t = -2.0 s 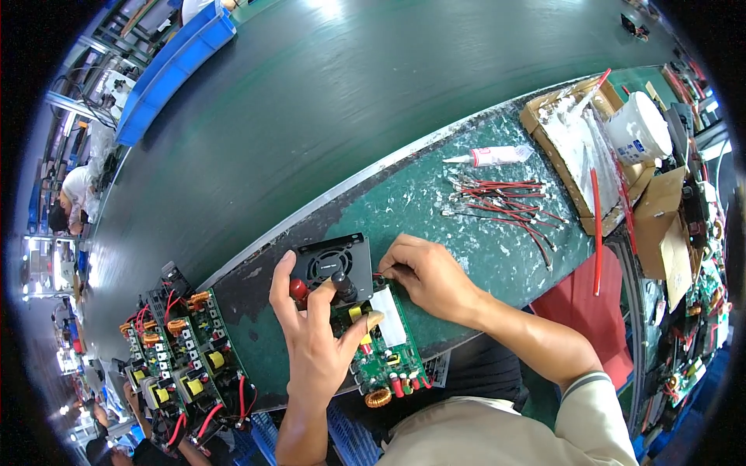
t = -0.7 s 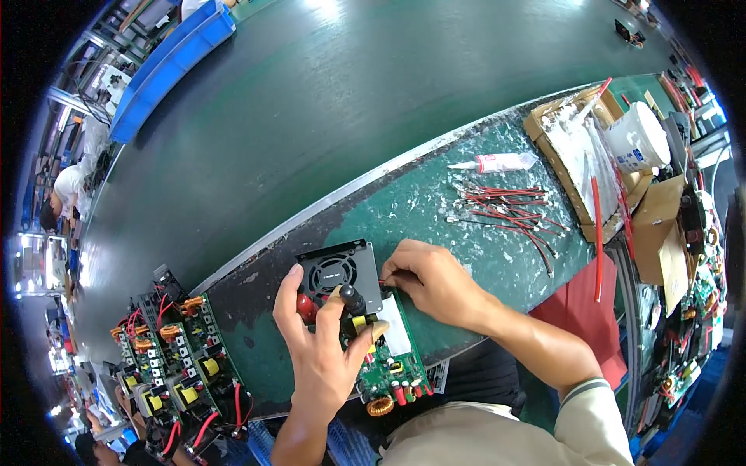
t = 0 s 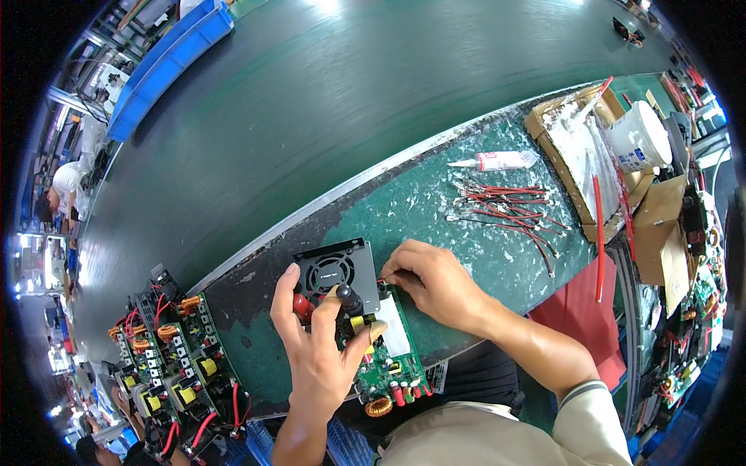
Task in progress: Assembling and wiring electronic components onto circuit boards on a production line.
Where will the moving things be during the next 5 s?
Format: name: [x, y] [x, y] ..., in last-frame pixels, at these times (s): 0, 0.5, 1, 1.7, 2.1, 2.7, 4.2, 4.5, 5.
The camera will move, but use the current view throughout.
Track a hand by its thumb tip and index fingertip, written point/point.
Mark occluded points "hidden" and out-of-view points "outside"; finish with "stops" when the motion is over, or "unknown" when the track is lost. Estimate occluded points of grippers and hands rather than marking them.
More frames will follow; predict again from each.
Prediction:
white and pink glue tube: [501, 161] [501, 161] [501, 161] [501, 161] [501, 161] [501, 161] [488, 149] [493, 159] [493, 159]
right hand: [396, 278]/[390, 272] [403, 284]/[393, 280] [396, 280]/[390, 274] [397, 280]/[388, 278] [399, 280]/[389, 274] [399, 288]/[389, 281] [511, 145]/[519, 132] [532, 178]/[525, 154] [499, 264]/[494, 257]

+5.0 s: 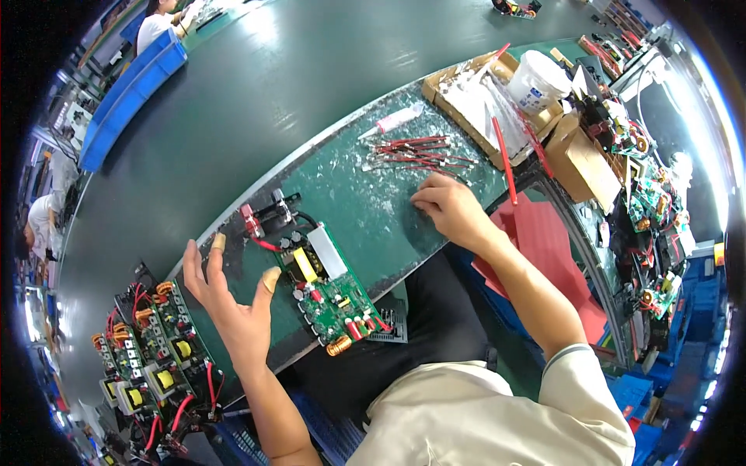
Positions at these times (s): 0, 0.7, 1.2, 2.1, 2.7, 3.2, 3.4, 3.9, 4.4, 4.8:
black fan panel with terminals: [270, 214] [270, 214] [270, 214] [270, 214] [270, 214] [270, 214] [270, 214] [270, 214] [270, 214] [285, 223]
white and pink glue tube: [395, 120] [395, 120] [395, 120] [395, 120] [395, 120] [395, 120] [409, 107] [414, 144] [388, 179] [380, 206]
left hand: [271, 273]/[219, 239] [284, 279]/[229, 241] [273, 273]/[227, 238] [153, 224]/[146, 217] [59, 250]/[68, 239] [388, 142]/[384, 102] [395, 117]/[397, 94] [373, 157]/[372, 93] [291, 239]/[274, 198] [299, 252]/[269, 213]
right hand: [422, 205]/[416, 200] [399, 209]/[407, 181] [422, 123]/[411, 111] [342, 249]/[323, 225] [287, 388]/[264, 387] [401, 261]/[402, 261] [433, 190]/[431, 188] [440, 123]/[412, 129] [408, 158]/[386, 167] [402, 195]/[378, 205]

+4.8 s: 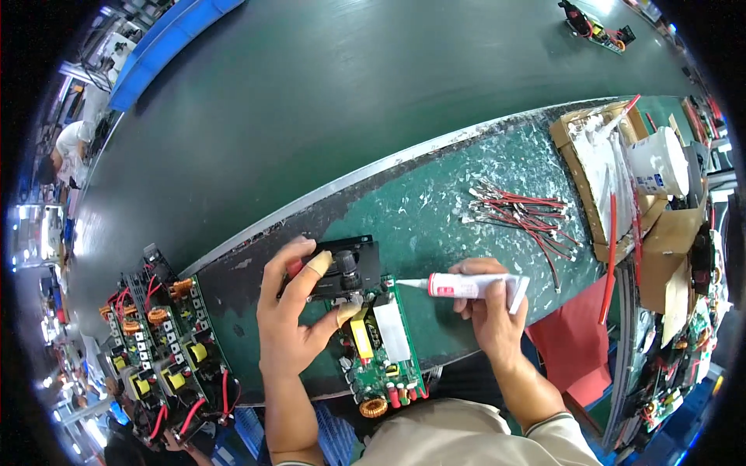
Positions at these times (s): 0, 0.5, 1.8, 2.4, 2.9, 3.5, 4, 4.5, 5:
green circuit board: [380, 349] [380, 349] [380, 349] [366, 352] [386, 355] [331, 302] [334, 327] stops
black fan panel with terminals: [344, 268] [333, 266] [339, 263] [266, 309] [272, 327] [247, 325] [246, 353] stops
black socket panel: hidden hidden hidden [452, 370] [467, 361] [483, 272] [486, 251] stops
white and pink glue tube: [470, 287] [458, 296] [472, 295] [522, 161] stops
red and black lead wire: hidden hidden hidden hidden hidden hidden hidden [559, 211] [587, 241]
left hand: [354, 307]/[326, 257] [341, 291]/[271, 237] [342, 292]/[277, 225] [257, 314]/[226, 266] [246, 330]/[231, 284] [228, 332]/[201, 312] [265, 406]/[235, 394] [318, 406]/[297, 391] [475, 335]/[471, 299]
right hand: [498, 279]/[463, 269] [485, 296]/[453, 281] [505, 297]/[473, 280] [519, 269]/[541, 236] [457, 399]/[457, 375] [415, 226]/[404, 208] [541, 198]/[539, 186] [565, 190]/[565, 186] [633, 201]/[628, 200]

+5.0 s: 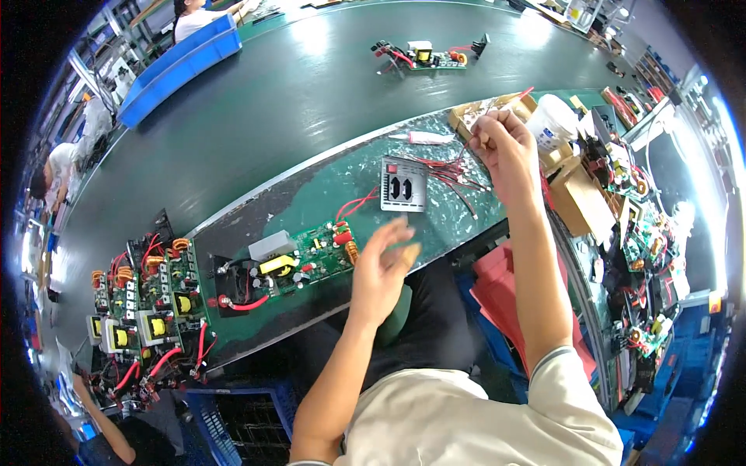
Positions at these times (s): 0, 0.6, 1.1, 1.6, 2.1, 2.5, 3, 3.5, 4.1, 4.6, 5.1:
red and black lead wire: [464, 154] [428, 188] [379, 252] [363, 266] [317, 233] [314, 234] [305, 234] [312, 234] [316, 240] [311, 236] [329, 242]
left hand: [412, 252]/[403, 226] [419, 200]/[420, 183] [346, 284]/[333, 256] [324, 288]/[315, 267] [320, 306]/[302, 266] [322, 304]/[302, 267] [319, 297]/[300, 262] [304, 246]/[310, 215] [325, 242]/[327, 231] [321, 237]/[323, 226] [334, 241]/[337, 231]
right hand: [482, 117]/[481, 120] [438, 188]/[425, 183] [378, 249]/[370, 251] [361, 271]/[354, 264] [314, 250]/[310, 244] [310, 254]/[306, 245] [310, 250]/[309, 244] [321, 229]/[321, 228] [368, 223]/[376, 190] [363, 222]/[371, 204] [359, 226]/[368, 222]

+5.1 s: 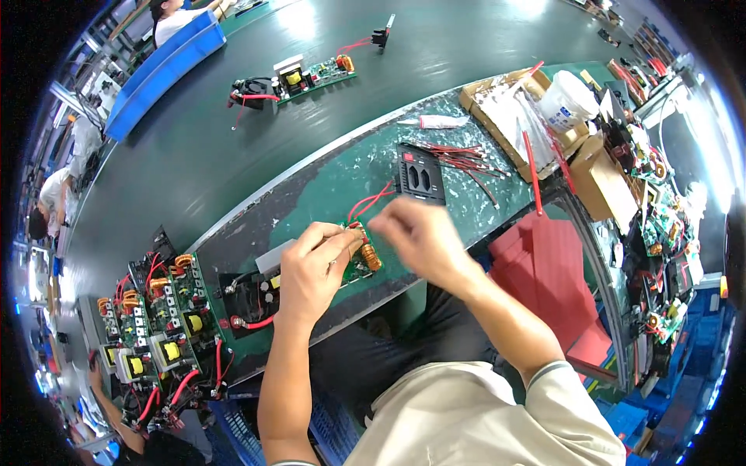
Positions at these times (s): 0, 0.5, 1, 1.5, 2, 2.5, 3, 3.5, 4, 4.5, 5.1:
black socket panel: [420, 175] [425, 192] [430, 202] [415, 174] [385, 180] [380, 187] [376, 179] [396, 201] [396, 201] [374, 182] [358, 175]
red and black lead wire: [344, 245] [324, 250] [329, 252] [366, 229] [371, 214] [366, 217] [361, 218] [363, 247] [365, 244] [353, 214] [345, 210]
left hand: [350, 243]/[352, 232] [342, 242]/[339, 232] [346, 248]/[346, 235] [366, 231]/[369, 222] [352, 229]/[362, 213] [351, 229]/[358, 219] [363, 225]/[359, 217] [358, 255]/[361, 243] [356, 255]/[361, 240] [354, 221]/[355, 206] [335, 219]/[337, 205]
right hand: [375, 225]/[385, 218] [427, 213]/[436, 176] [425, 231]/[455, 189] [415, 198]/[412, 196] [385, 220]/[383, 193] [384, 222]/[383, 189] [378, 212]/[387, 206] [370, 248]/[368, 248] [368, 246]/[368, 256] [374, 215]/[378, 192] [366, 212]/[363, 184]

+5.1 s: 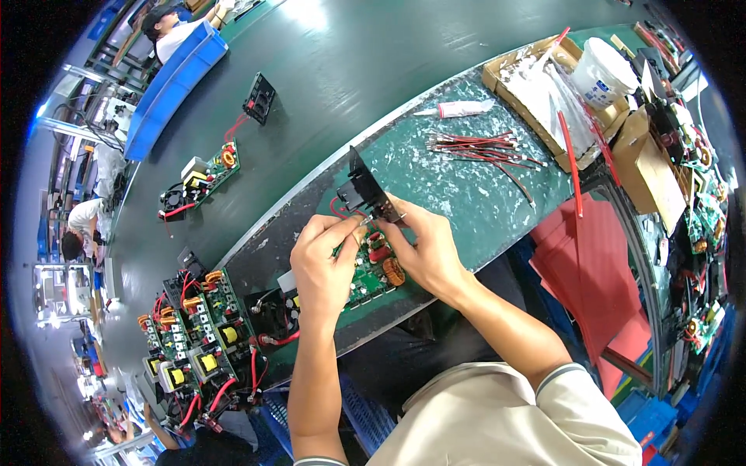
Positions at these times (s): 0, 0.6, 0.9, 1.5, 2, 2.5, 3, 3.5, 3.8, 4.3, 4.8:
green circuit board: [356, 277] [356, 277] [356, 277] [345, 279] [347, 280] [345, 258] [335, 268] [331, 266] [325, 270] [333, 263] [333, 263]
black fan panel with terminals: [266, 317] [266, 317] [266, 317] [265, 318] [268, 323] [270, 317] [264, 321] [255, 304] stops
black socket panel: [367, 189] [362, 205] [355, 179] stops
red and black lead wire: [359, 226] [364, 230] [329, 236] stops
red-handled brush: [571, 163] [571, 163] [571, 163] [571, 163] [571, 163] [584, 143] [598, 139] [598, 139] [590, 141] [485, 285] [447, 308]
left hand: [354, 232]/[353, 218] [357, 237]/[360, 228] [355, 299]/[316, 237] [371, 305]/[326, 253] [362, 297]/[312, 253] [357, 280]/[296, 237] [315, 311]/[279, 306] [316, 291]/[276, 277] [313, 295]/[274, 282] [370, 288]/[298, 254] [371, 285]/[296, 254]
right hand: [386, 222]/[379, 192] [387, 235]/[377, 204] [412, 245]/[425, 226] [391, 297]/[376, 245] [377, 294]/[371, 250] [576, 151]/[594, 134] [565, 118]/[565, 113] [568, 123]/[564, 110] [565, 137]/[557, 124] [438, 278]/[437, 258] [407, 291]/[394, 287]

